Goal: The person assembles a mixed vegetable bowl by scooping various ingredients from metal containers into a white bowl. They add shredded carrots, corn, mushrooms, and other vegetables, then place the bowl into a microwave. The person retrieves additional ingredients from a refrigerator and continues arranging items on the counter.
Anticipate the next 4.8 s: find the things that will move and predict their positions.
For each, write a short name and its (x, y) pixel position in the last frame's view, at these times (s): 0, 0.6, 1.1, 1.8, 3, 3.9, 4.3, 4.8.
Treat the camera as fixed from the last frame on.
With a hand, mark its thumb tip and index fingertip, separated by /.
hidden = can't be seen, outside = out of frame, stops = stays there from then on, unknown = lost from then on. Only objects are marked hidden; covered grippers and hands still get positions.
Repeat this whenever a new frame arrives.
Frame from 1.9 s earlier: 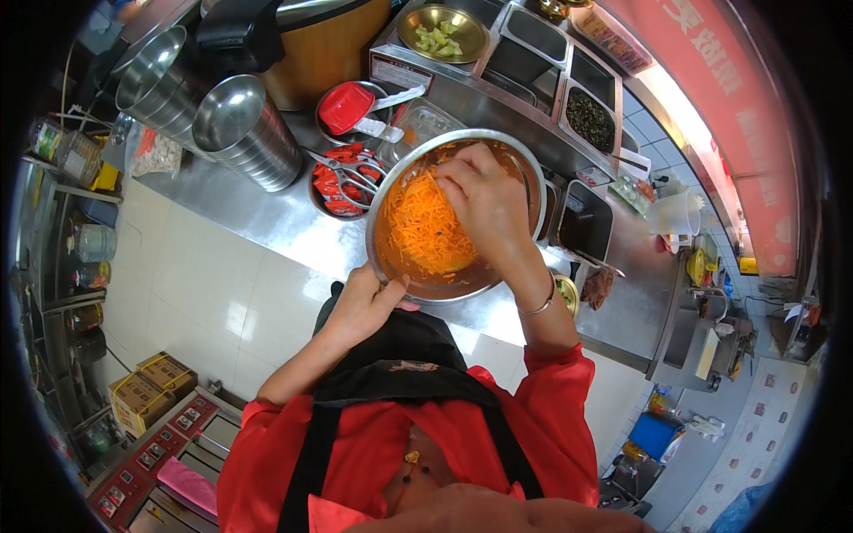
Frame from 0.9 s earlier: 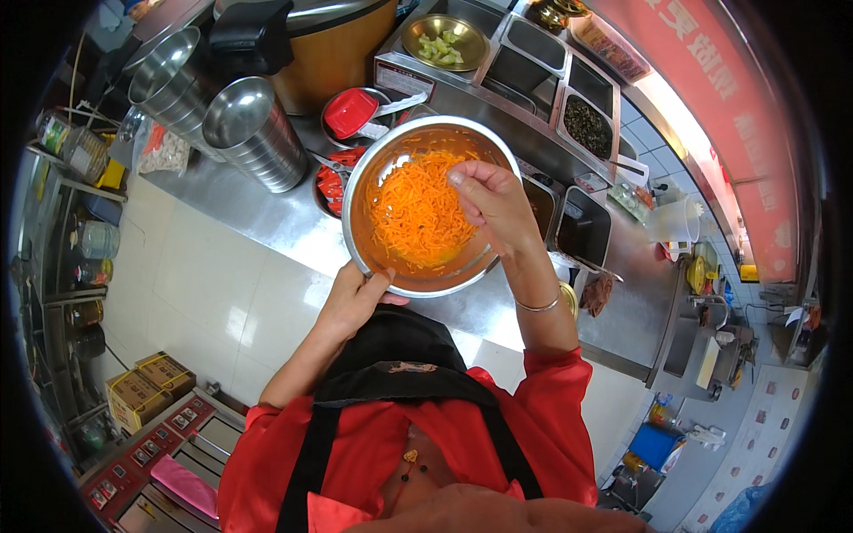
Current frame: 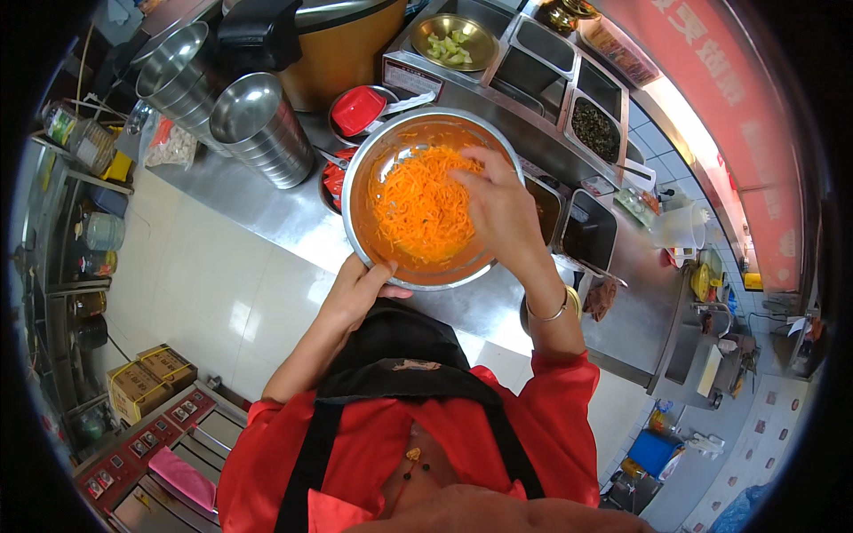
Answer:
steel bowl of shredded carrots: (433, 199) (435, 197) (427, 190) (445, 198) (480, 142) (613, 91) (607, 80) (602, 76)
left hand: (395, 260)/(400, 241) (396, 255)/(404, 239) (391, 247)/(396, 230) (405, 246)/(409, 233) (455, 185)/(454, 176) (365, 117)/(371, 110) (238, 252)/(243, 244) (222, 238)/(229, 235)
right hand: (475, 187)/(462, 173) (449, 156)/(446, 144) (420, 210)/(418, 202) (453, 172)/(449, 162) (521, 178)/(508, 157) (637, 117)/(634, 124) (636, 93)/(639, 91) (362, 268)/(356, 249)

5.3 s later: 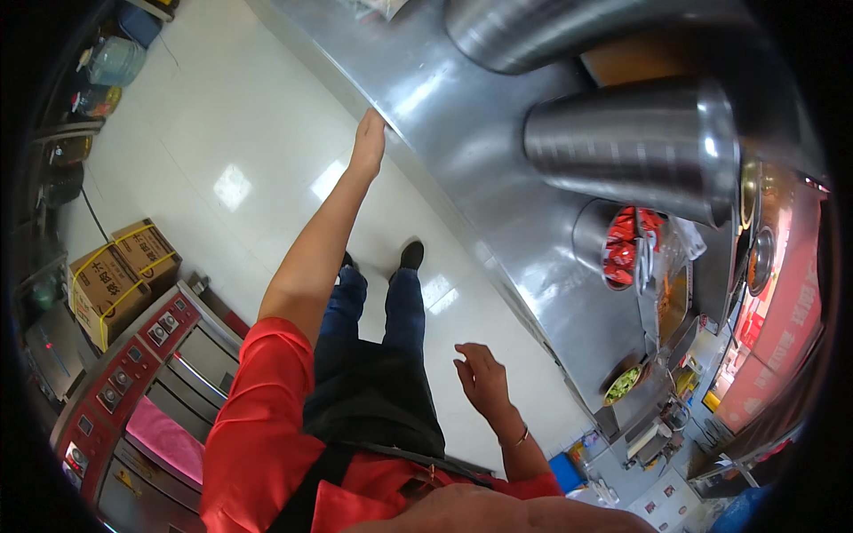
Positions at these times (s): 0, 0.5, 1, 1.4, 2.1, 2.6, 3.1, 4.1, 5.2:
steel refrigerator door: hidden (391, 275) (389, 303) stops
left hand: (377, 106)/(393, 113) (259, 279)/(281, 270) (274, 292)/(291, 297) (321, 223)/(325, 235) (367, 221)/(368, 228) (355, 235)/(355, 243) (357, 234)/(356, 241) (348, 239)/(347, 242) (395, 219)/(398, 206)
right hand: (459, 363)/(460, 348) (410, 228)/(408, 220) (491, 164)/(480, 158) (489, 153)/(481, 146) (543, 181)/(530, 169) (534, 156)/(527, 150) (541, 108)/(544, 105) (551, 89)/(549, 88) (451, 228)/(451, 223)

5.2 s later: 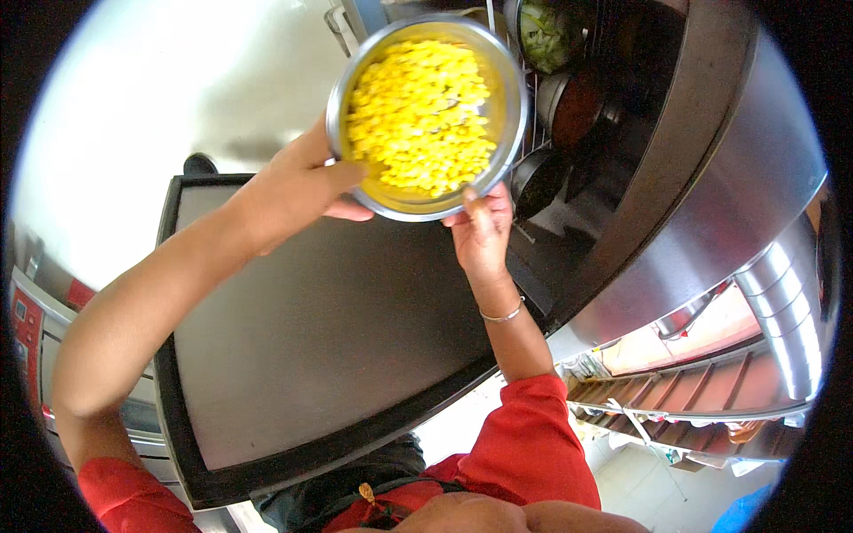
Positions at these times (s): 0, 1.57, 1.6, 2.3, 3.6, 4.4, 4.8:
steel bowl of corn kernels: (426, 117) (334, 141) (340, 142) (454, 281) (591, 406) (607, 423) (608, 418)
steel bowl of dark leafy greens: (540, 183) (430, 173) (433, 176) (551, 335) (719, 229) (741, 288) (741, 288)
left hand: (374, 163)/(366, 123) (289, 237)/(283, 190) (296, 241)/(288, 195) (325, 365)/(338, 283) (467, 511)/(478, 462) (524, 487)/(551, 444) (535, 478)/(559, 436)
right hand: (469, 188)/(468, 176) (428, 212)/(428, 215) (430, 215)/(431, 220) (535, 373)/(533, 369) (706, 277)/(691, 281) (563, 471)/(587, 476) (562, 491)/(592, 495)

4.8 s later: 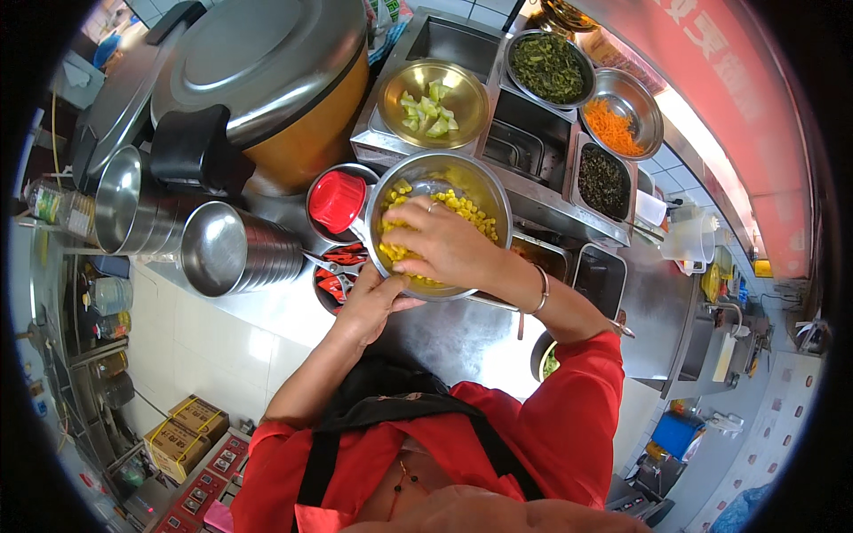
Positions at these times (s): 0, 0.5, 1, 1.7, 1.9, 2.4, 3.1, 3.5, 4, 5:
steel bowl of corn kernels: (439, 224) (436, 207) (444, 204) (438, 193) (441, 193) (438, 190) (468, 112) (489, 24) (466, 37) (341, 76)
left hand: (406, 278)/(404, 249) (406, 262)/(402, 237) (412, 258)/(409, 233) (407, 249)/(402, 223) (408, 250)/(402, 223) (408, 245)/(402, 221) (415, 183)/(396, 152) (363, 212)/(359, 185) (361, 229)/(361, 209) (244, 339)/(256, 337)
right hand: (406, 265)/(392, 242) (476, 240)/(475, 226) (469, 239)/(469, 236) (467, 243)/(469, 235) (466, 241)/(469, 238) (478, 212)/(479, 212) (536, 112)/(542, 117) (532, 34)/(538, 39) (506, 42)/(515, 47) (309, 397)/(309, 383)

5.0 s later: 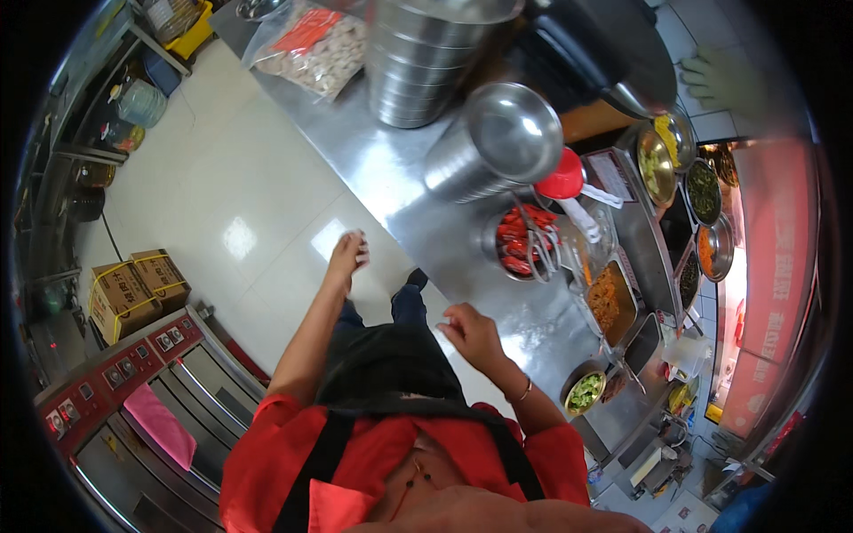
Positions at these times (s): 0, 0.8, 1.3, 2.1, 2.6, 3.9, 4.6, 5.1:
steel refrigerator door: hidden (382, 237) (324, 270) (356, 340) (360, 343) (347, 335) (345, 328) (339, 341)
two-compartment steel sauce tray: hidden hidden hidden hidden (575, 220) (507, 267) (392, 266) (361, 292)
left hand: (357, 231)/(364, 237) (344, 156)/(362, 160) (268, 255)/(284, 267) (271, 380)/(241, 377) (262, 378)/(240, 377) (246, 383)/(249, 373) (254, 356)/(268, 355) (247, 342)/(262, 351)
right hand: (441, 328)/(449, 314) (388, 306)/(384, 297) (381, 281)/(379, 274) (531, 267)/(528, 265) (566, 251)/(562, 247) (491, 278)/(485, 279) (384, 306)/(383, 305) (385, 342)/(385, 334)

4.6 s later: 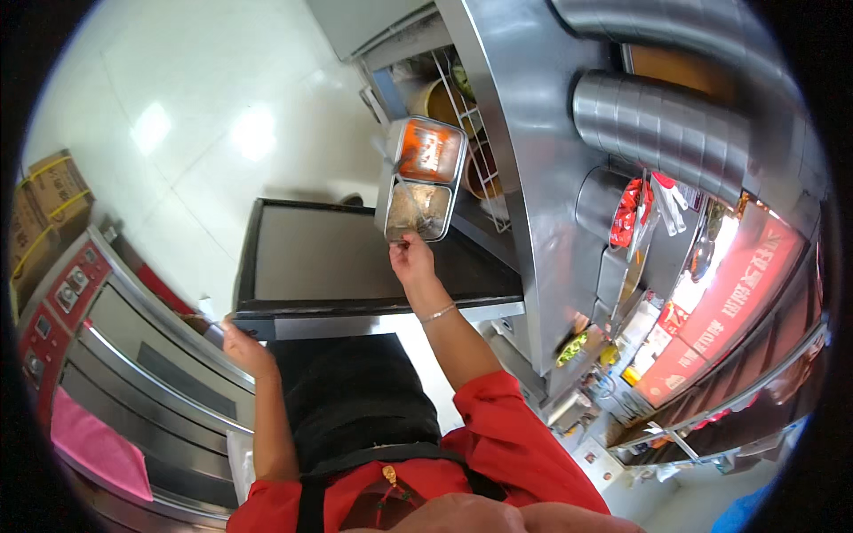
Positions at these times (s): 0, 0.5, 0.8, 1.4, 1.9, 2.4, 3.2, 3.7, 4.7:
steel refrigerator door: (367, 266) (348, 282) (359, 261) (379, 262) (357, 266) (360, 270) (365, 276) (363, 292) (372, 250)
two-compartment steel sauce tray: (422, 180) (438, 230) (535, 311) (592, 294) stops
steel bowl of sliced mushrooms: hidden hidden hidden hidden hidden hidden hidden (528, 200) (438, 204)
left hand: (224, 323)/(242, 313) (211, 302)/(232, 309) (200, 285)/(214, 281) (195, 281)/(201, 273) (225, 350)/(236, 328) (248, 363)/(254, 346) (276, 352)/(279, 339) (247, 395)/(248, 373) (221, 241)/(232, 232)
right hand: (405, 231)/(404, 230) (461, 302)/(459, 290) (527, 360)/(524, 354) (559, 343)/(554, 340) (494, 174)/(496, 171) (551, 172)/(558, 176) (557, 170)/(562, 175) (516, 223)/(521, 225) (460, 249)/(454, 250)

